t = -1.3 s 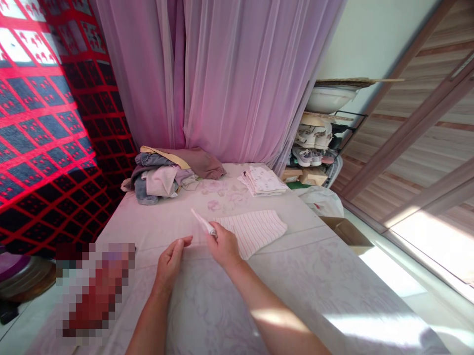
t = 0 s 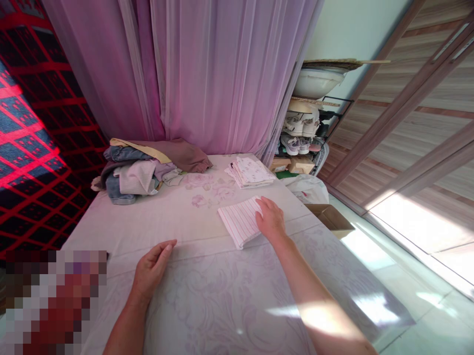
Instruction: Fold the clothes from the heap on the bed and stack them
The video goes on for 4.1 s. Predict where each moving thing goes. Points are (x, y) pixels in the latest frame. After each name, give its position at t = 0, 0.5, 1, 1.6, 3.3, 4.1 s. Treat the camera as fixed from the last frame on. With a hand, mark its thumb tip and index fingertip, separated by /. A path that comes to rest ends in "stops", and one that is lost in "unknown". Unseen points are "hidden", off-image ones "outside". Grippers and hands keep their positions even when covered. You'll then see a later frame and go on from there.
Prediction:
pink and white striped garment: (243, 221) (249, 220) (251, 219) (249, 218) (246, 222) (257, 197)
right hand: (257, 213)/(253, 201) (227, 233)/(222, 221) (219, 224)/(217, 211) (221, 238)/(218, 225) (261, 204)/(263, 208) (266, 179)/(268, 178)

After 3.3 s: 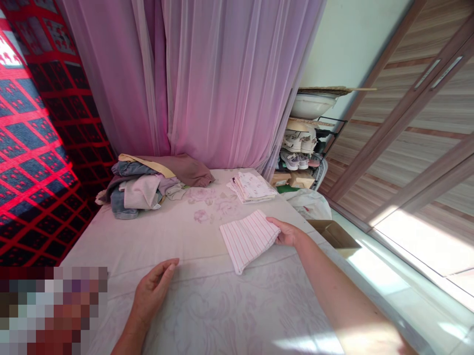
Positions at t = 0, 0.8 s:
pink and white striped garment: (250, 239) (260, 213)
right hand: (265, 220)/(266, 224) (269, 195)/(270, 194)

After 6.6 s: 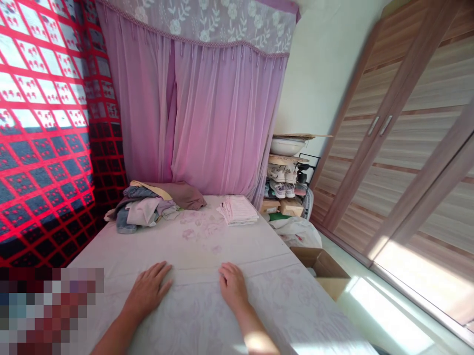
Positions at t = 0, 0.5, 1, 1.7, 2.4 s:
left hand: (170, 280)/(171, 267) (171, 281)/(172, 267) (173, 284)/(172, 268) (170, 291)/(173, 269) (171, 260)/(172, 260)
right hand: (224, 277)/(217, 272) (224, 280)/(217, 276) (225, 255)/(220, 253) (232, 240)/(229, 237) (229, 236)/(228, 233)

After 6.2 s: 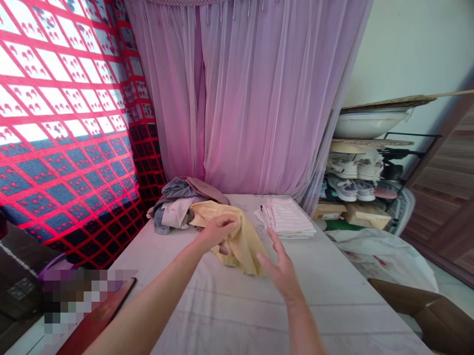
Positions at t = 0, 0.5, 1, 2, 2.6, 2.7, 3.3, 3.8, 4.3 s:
yellow strappy top: hidden (272, 252) (277, 268) (246, 286) (237, 265) (237, 264) (230, 276) (229, 278) (231, 285)
right hand: (260, 255)/(269, 235) (317, 265)/(318, 257) (335, 275)/(341, 273) (234, 332)/(228, 271) (279, 220)/(277, 216) (288, 219)/(288, 211) (277, 313)/(275, 309) (275, 329)/(272, 325) (288, 342)/(287, 337)

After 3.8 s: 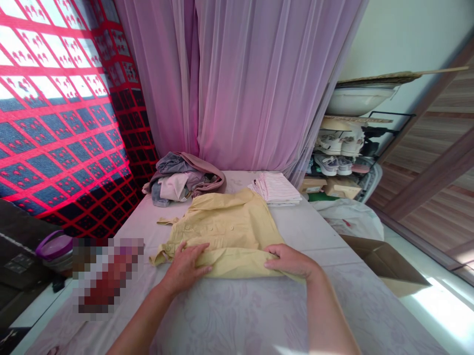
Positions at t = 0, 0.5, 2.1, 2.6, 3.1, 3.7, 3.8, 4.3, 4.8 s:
yellow strappy top: (228, 237) (231, 241) (230, 226) (231, 230) (231, 232) (233, 233) (232, 233) (233, 232) (236, 237)
left hand: (209, 268)/(210, 252) (195, 292)/(198, 287) (208, 244)/(209, 250) (209, 241)/(208, 249) (215, 252)/(212, 237) (213, 251)/(206, 238) (213, 251)/(206, 238) (212, 251)/(206, 238) (183, 237)/(182, 233)
right hand: (267, 266)/(264, 265) (277, 271)/(275, 270) (257, 240)/(257, 250) (239, 238)/(236, 235) (258, 252)/(263, 239) (292, 245)/(286, 241) (285, 241)/(282, 239) (279, 241)/(279, 241) (286, 242)/(283, 244)

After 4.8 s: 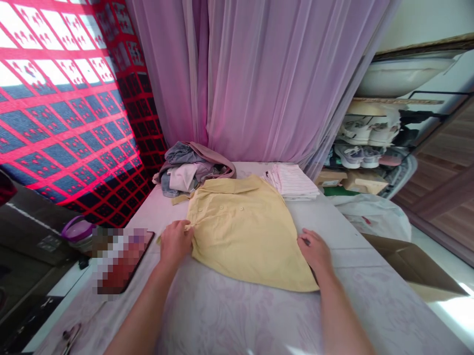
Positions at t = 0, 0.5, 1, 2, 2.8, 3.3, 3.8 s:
yellow strappy top: (247, 231) (247, 231) (246, 228) (244, 227) (240, 225) (243, 230) (239, 225)
left hand: (193, 228)/(191, 224) (179, 228)/(180, 230) (205, 237)/(208, 231) (220, 259)/(226, 250) (205, 242)/(207, 254) (167, 227)/(169, 222) (185, 230)/(186, 233)
right hand: (300, 238)/(296, 240) (301, 238)/(299, 240) (299, 233)/(298, 239) (220, 209)/(216, 210) (202, 210)/(198, 207) (194, 230)/(195, 232) (191, 200)/(193, 195)

